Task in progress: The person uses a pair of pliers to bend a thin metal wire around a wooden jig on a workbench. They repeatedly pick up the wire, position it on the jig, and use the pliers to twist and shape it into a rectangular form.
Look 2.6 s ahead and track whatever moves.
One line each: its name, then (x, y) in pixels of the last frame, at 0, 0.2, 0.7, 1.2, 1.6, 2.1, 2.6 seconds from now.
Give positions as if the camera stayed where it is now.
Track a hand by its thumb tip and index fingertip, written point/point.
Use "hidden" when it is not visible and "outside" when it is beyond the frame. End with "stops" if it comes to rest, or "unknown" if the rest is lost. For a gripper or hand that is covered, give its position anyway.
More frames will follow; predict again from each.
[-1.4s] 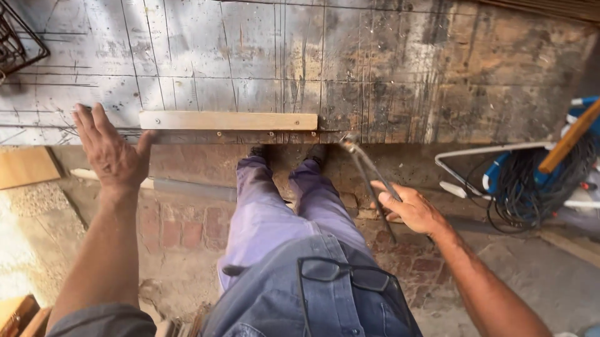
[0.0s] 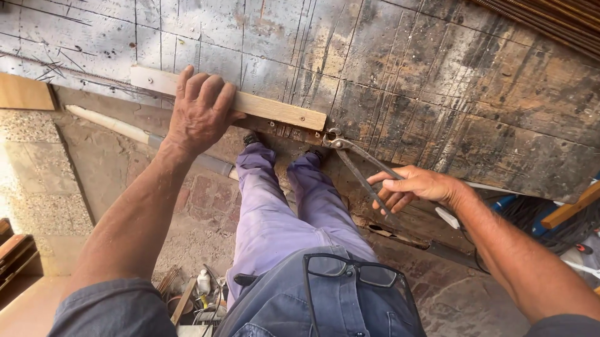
long-handled metal pincers: (367, 171) (366, 173) (347, 179) (284, 185) (268, 174) (276, 181) (309, 198)
left hand: (247, 111)/(231, 84) (248, 111)/(232, 84) (247, 112)/(233, 86) (246, 113)/(234, 86) (246, 115)/(233, 89) (247, 116)/(234, 93) (238, 97)/(237, 103)
right hand: (382, 185)/(367, 186) (380, 180)/(371, 195) (342, 214)/(345, 215) (255, 192)/(256, 194) (238, 169)/(239, 173) (256, 181)/(249, 185) (298, 218)/(287, 197)

